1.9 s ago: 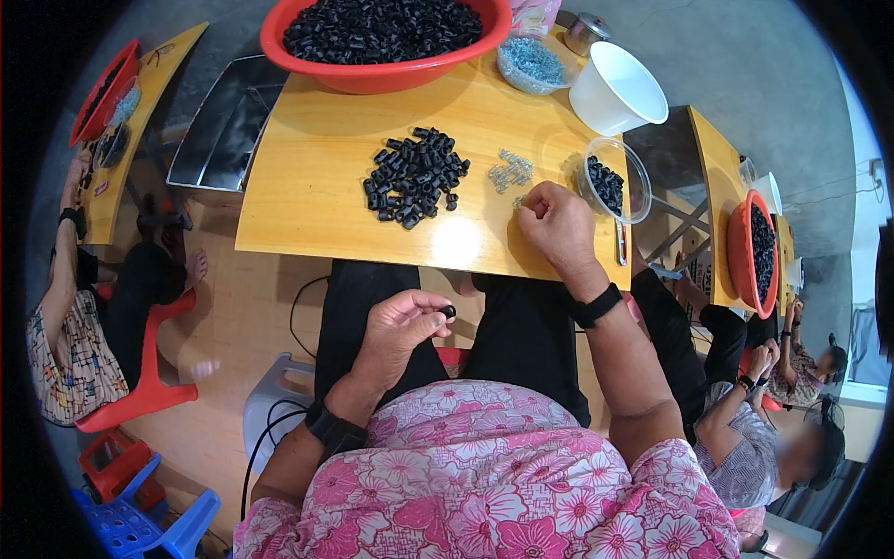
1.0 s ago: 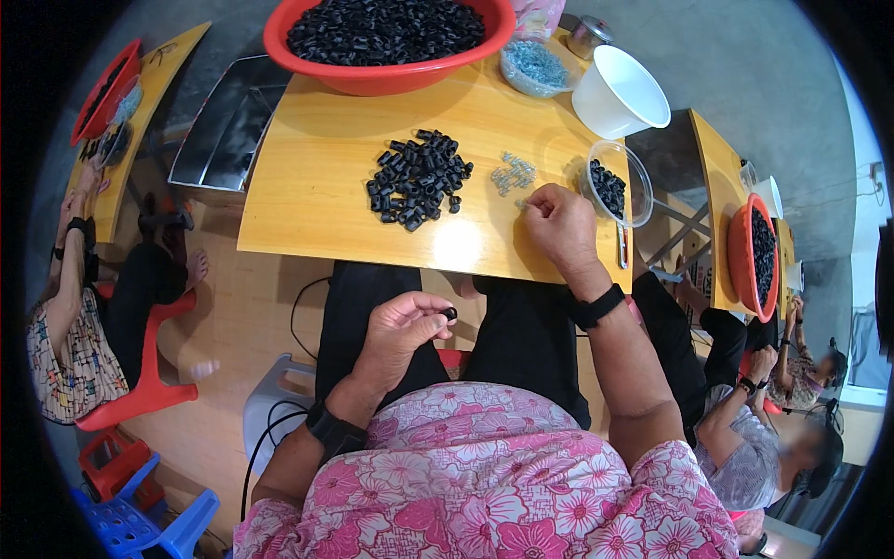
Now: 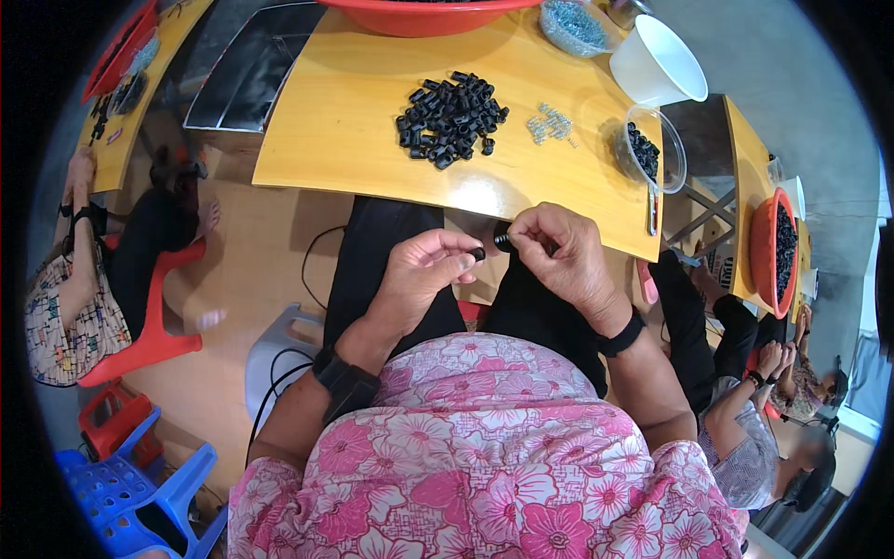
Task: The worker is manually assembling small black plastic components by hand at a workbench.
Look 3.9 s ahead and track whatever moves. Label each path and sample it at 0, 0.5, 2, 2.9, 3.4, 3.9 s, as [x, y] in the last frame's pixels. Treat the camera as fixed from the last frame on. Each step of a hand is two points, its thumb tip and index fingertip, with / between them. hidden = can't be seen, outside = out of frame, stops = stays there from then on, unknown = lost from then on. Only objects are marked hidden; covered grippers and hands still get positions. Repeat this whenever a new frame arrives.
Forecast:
small metal spring: [500, 239] [491, 251] [480, 251] hidden hidden hidden
small black plastic insert: hidden hidden hidden [492, 154] [509, 193] [500, 268]
right hand: [522, 239]/[522, 234] [512, 255]/[513, 249] [493, 258]/[488, 245] [499, 165]/[498, 150] [509, 201]/[510, 191] [506, 276]/[498, 264]

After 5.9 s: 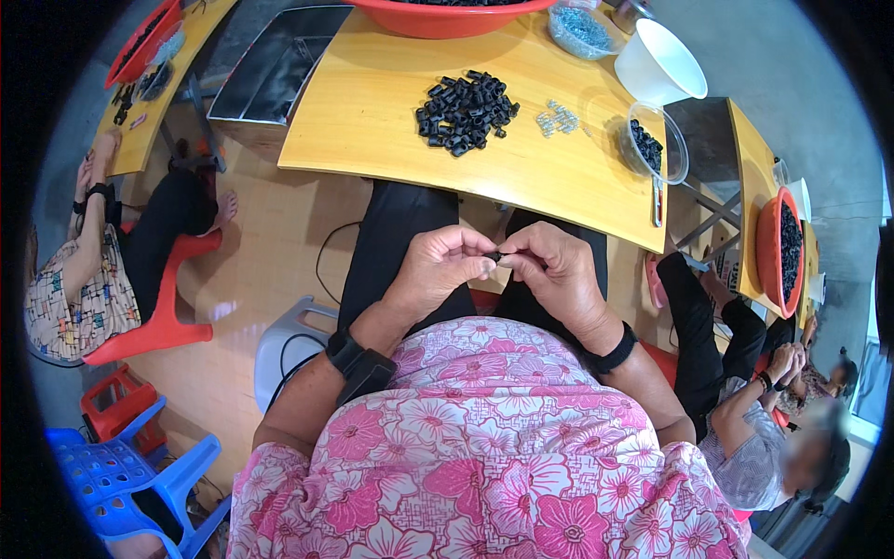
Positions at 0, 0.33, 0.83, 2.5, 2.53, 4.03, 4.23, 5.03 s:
small black plastic insert: [500, 256] [499, 255] [499, 259] [488, 239] stops
left hand: [489, 266]/[492, 252] [489, 265]/[492, 253] [487, 267]/[493, 255] [475, 249]/[479, 240] [475, 249]/[479, 240] [482, 256]/[483, 246] stops
right hand: [508, 263]/[507, 250] [510, 265]/[511, 255] [511, 267]/[513, 260] [496, 238]/[486, 235] [496, 237]/[486, 234] [497, 234]/[485, 234] [497, 236]/[486, 232] [494, 242]/[488, 238]

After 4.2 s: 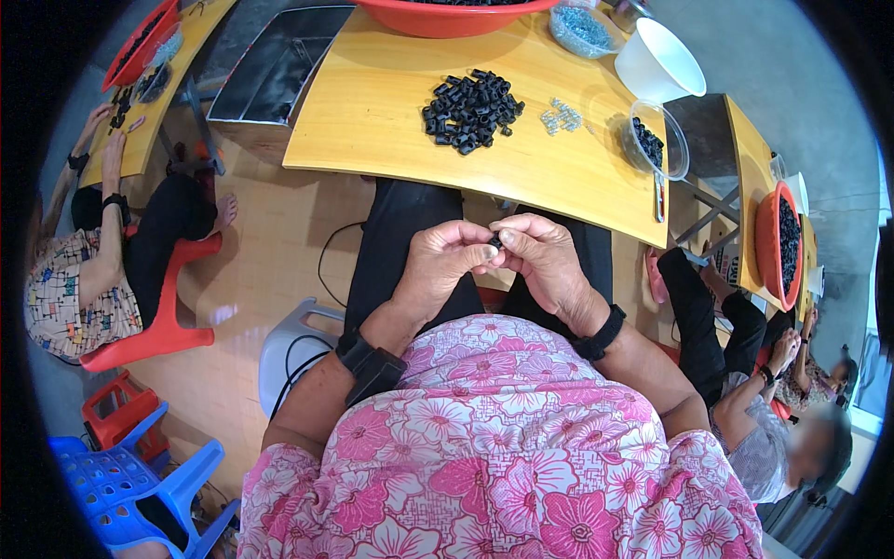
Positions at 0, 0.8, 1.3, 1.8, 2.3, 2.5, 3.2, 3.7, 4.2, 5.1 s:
left hand: [491, 251]/[492, 242] [488, 251]/[490, 241] [488, 252]/[489, 244] [484, 248]/[486, 240] [486, 243]/[491, 239] [488, 240]/[495, 235] [484, 241]/[491, 238] [485, 235]/[493, 227] [481, 236]/[490, 228] [487, 249]/[492, 255]
right hand: [505, 232]/[494, 229] [502, 239]/[496, 234] [504, 240]/[495, 234] [493, 263]/[492, 231] stops

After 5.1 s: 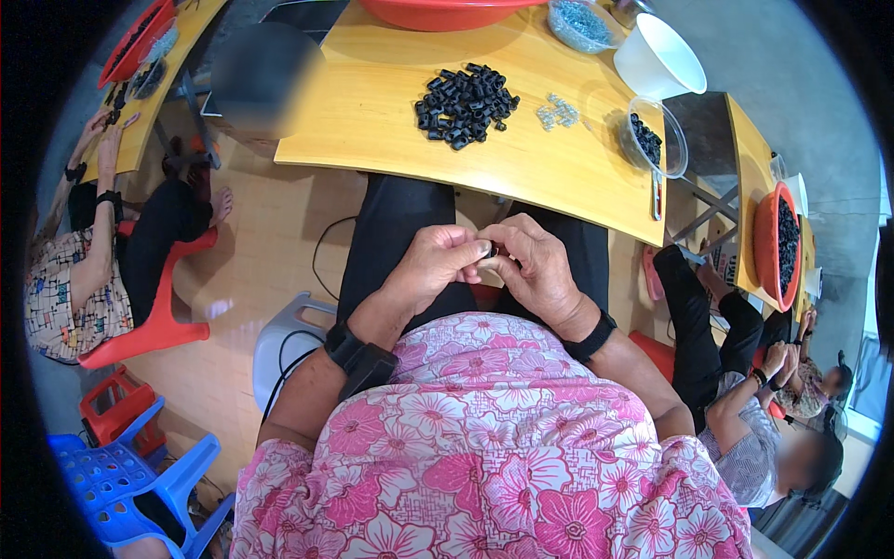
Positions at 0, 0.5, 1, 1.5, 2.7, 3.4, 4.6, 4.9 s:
black plastic cap: [492, 250] [528, 222] hidden hidden hidden hidden hidden hidden
black plastic cap: hidden hidden hidden [502, 132] [534, 151] [494, 232] [472, 221] [469, 217]
left hand: [482, 246]/[486, 252] [478, 241]/[488, 239] [474, 236]/[485, 233] [474, 237]/[489, 234] [482, 242]/[491, 226] [489, 244]/[492, 225] [469, 232]/[474, 216] [467, 230]/[473, 212]
right hand: [492, 260]/[487, 234] [530, 237]/[533, 211] [635, 143]/[644, 119] [512, 144]/[513, 128] [540, 157]/[541, 145] [505, 226]/[493, 235] [489, 206]/[489, 215] [591, 145]/[593, 136]

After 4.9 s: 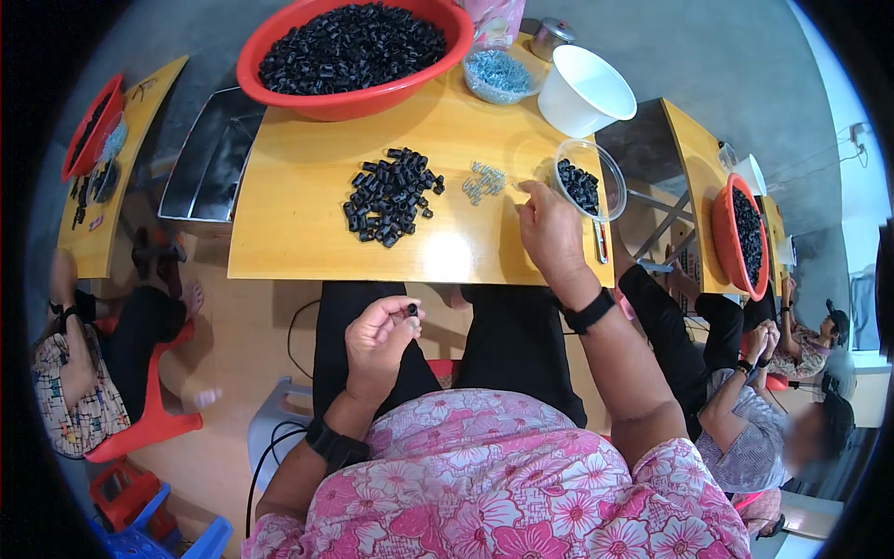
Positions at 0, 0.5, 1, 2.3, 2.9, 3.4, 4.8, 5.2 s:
black plastic cap: [412, 309] [415, 313] [433, 312] [436, 316] stops
left hand: [413, 322]/[416, 303] [413, 326]/[418, 307] [431, 325]/[437, 309] stops
right hand: [523, 206]/[524, 195] [522, 201]/[526, 198] [517, 239]/[512, 235] [448, 320]/[440, 309] [442, 316]/[431, 304] [446, 318]/[439, 307] [454, 289]/[447, 278] [438, 216]/[442, 207]

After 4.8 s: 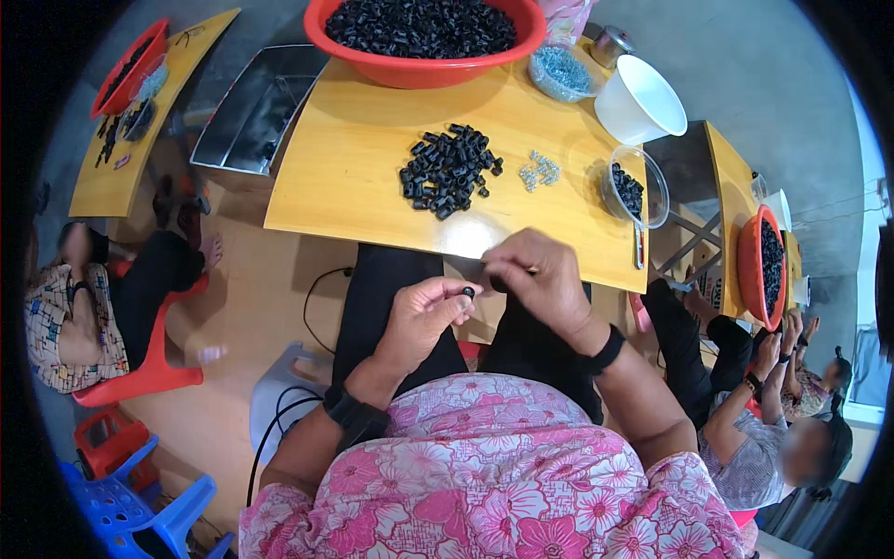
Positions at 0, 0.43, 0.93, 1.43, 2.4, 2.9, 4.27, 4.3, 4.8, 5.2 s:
small black plastic insert: hidden [484, 192] [502, 205] [493, 283] [486, 292] stops
left hand: [464, 302]/[475, 290] [468, 301]/[477, 291] [469, 299]/[479, 288] [474, 309]/[482, 296] [478, 312]/[479, 304] stops
right hand: [500, 269]/[495, 256] [491, 196]/[495, 187] [508, 211]/[503, 203] [502, 282]/[494, 274] [491, 289]/[484, 283] [488, 295]/[483, 286] [492, 301]/[489, 291] [493, 301]/[489, 292] [491, 298]/[489, 294] [490, 298]/[482, 288]

